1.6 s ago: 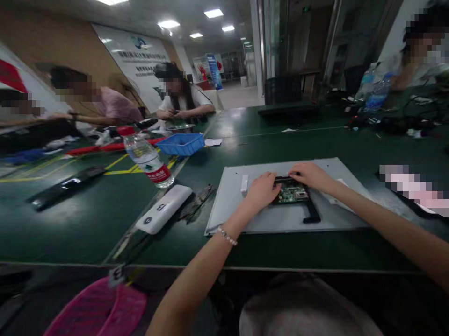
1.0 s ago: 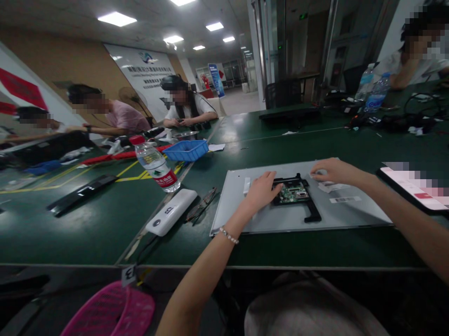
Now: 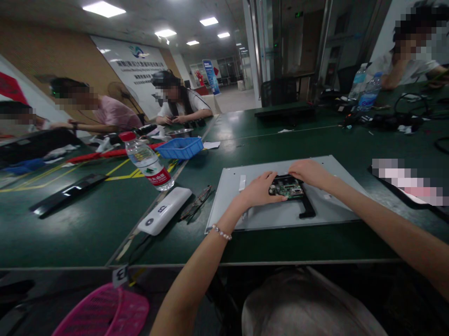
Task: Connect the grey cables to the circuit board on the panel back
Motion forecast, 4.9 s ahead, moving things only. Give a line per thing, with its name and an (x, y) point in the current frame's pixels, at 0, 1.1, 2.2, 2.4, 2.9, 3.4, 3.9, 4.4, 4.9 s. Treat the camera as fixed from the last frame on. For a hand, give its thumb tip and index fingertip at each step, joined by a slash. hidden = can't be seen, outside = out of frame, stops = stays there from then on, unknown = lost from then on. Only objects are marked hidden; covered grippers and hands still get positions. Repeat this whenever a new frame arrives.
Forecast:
long white tape strip: (242, 183) (242, 183) (242, 183) (242, 183) (242, 184) (249, 183) (251, 195) (256, 203) (257, 204)
short translucent white tape strip: hidden (317, 184) (309, 189) stops
left hand: (286, 200)/(279, 173) (285, 198)/(279, 173) (301, 200)/(309, 192) (301, 201)/(309, 187) (244, 178)/(246, 171) (241, 175)/(240, 176) (247, 185)/(246, 184) (259, 203)/(253, 198) (261, 202)/(254, 195)
right hand: (291, 175)/(287, 178) (319, 186)/(318, 184) (308, 190)/(305, 189) (307, 190)/(305, 189) (305, 183)/(302, 185) (304, 182)/(300, 184) (301, 182)/(298, 184) (306, 178)/(302, 179) (310, 179)/(305, 179)

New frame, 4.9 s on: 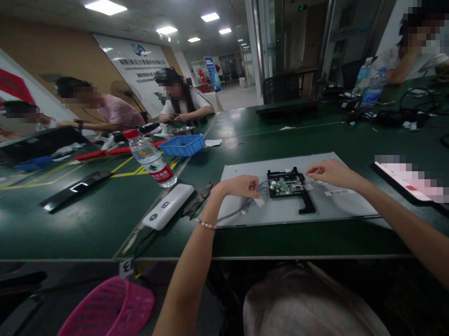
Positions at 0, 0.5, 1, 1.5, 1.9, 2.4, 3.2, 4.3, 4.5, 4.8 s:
long white tape strip: (257, 200) (256, 195) (239, 181) stops
short translucent white tape strip: (309, 185) (307, 185) (323, 174) hidden hidden hidden hidden (319, 176) stops
left hand: (261, 198)/(255, 191) (249, 190)/(251, 187) (234, 175)/(237, 176) (261, 171)/(261, 165) (277, 187)/(275, 171) (278, 189)/(273, 161) (279, 200)/(277, 166) stops
right hand: (311, 175)/(306, 176) (311, 187)/(309, 187) (328, 170)/(327, 170) (291, 172)/(287, 169) (291, 164)/(288, 167) (302, 161)/(299, 159) (290, 166)/(287, 168) (320, 174)/(318, 171) (325, 177)/(320, 174) (323, 175)/(321, 176)

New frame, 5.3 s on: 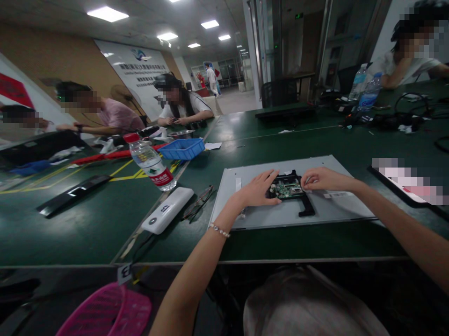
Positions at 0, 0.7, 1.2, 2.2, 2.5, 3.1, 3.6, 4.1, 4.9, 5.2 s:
long white tape strip: (238, 184) (238, 184) (241, 183) (248, 182) (253, 198) (257, 201) (259, 205) (257, 202) (256, 201) (252, 198)
left hand: (280, 203)/(279, 171) (280, 203)/(279, 172) (269, 179)/(267, 160) (240, 173)/(240, 176) (245, 191)/(247, 192) (255, 201)/(252, 200) (254, 202)/(248, 197) (247, 196)/(242, 197) (253, 193)/(254, 186) (247, 188)/(251, 189)
right hand: (305, 187)/(302, 189) (303, 188)/(298, 187) (305, 182)/(300, 180) (299, 175)/(294, 177) (276, 203)/(265, 194) (268, 227)/(259, 214) (271, 232)/(263, 221) (272, 228)/(267, 222) (310, 176)/(304, 177) (309, 185)/(305, 182)

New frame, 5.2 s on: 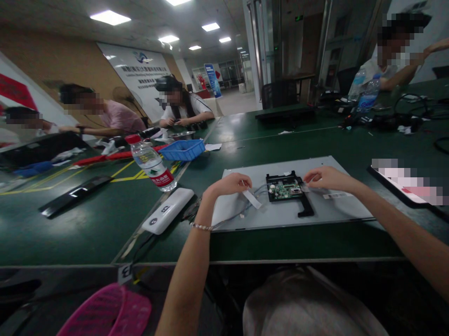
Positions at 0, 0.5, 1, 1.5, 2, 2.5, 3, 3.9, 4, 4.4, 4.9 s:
long white tape strip: (252, 199) (244, 187) (238, 183) stops
short translucent white tape strip: (304, 188) (306, 188) (316, 180) (315, 180) (314, 179) (312, 179) (315, 179) hidden hidden hidden hidden
left hand: (247, 188)/(251, 190) (241, 178)/(246, 174) (276, 191)/(274, 171) (276, 195)/(274, 173) stops
right hand: (308, 186)/(304, 183) (310, 189)/(304, 186) (322, 175)/(320, 176) (288, 174)/(285, 173) (300, 163)/(298, 165) (310, 175)/(306, 173) (310, 168)/(308, 169) (287, 176)/(286, 177) (289, 175)/(287, 177) stops

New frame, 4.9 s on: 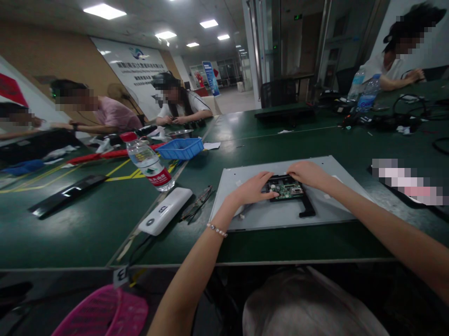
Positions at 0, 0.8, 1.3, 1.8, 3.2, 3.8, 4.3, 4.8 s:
long white tape strip: (238, 183) (238, 183) (238, 183) (238, 183) (238, 183) (238, 183) (242, 187) (247, 191)
short translucent white tape strip: hidden (317, 181) (317, 182) (318, 183) (308, 191) stops
left hand: (278, 195)/(276, 174) (278, 195)/(276, 173) (277, 196)/(276, 174) (278, 196)/(275, 173) (277, 195)/(275, 175) (277, 196)/(275, 175) (275, 192)/(272, 171) (247, 182)/(247, 179)
right hand: (291, 174)/(287, 176) (312, 172)/(306, 172) (320, 182)/(311, 177) (318, 180)/(314, 181) (307, 191)/(304, 191) (308, 189)/(305, 189) (308, 186)/(306, 185) (309, 184)/(304, 183)

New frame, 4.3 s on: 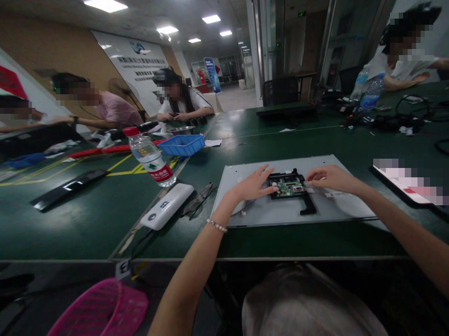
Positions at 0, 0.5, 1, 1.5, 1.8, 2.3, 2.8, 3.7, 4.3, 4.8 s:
long white tape strip: (244, 184) (248, 187) (254, 189) (257, 199) (257, 199) (256, 198) (257, 200) (259, 203) (257, 201) (257, 199)
left hand: (276, 189)/(274, 168) (249, 179)/(249, 177) (248, 177)/(254, 173) (252, 189)/(256, 184) (253, 200)/(258, 199) (253, 203)/(254, 194) (254, 206)/(255, 196) (254, 208)/(259, 194) (258, 209)/(259, 198) (258, 209)/(254, 197)
right hand: (310, 184)/(307, 184) (311, 182)/(305, 181) (310, 181)/(304, 181) (274, 205)/(260, 198) (264, 226)/(259, 216) (266, 232)/(260, 219) (266, 222)/(264, 222) (268, 219)/(267, 223) (272, 221)/(270, 222) (299, 176)/(295, 174)

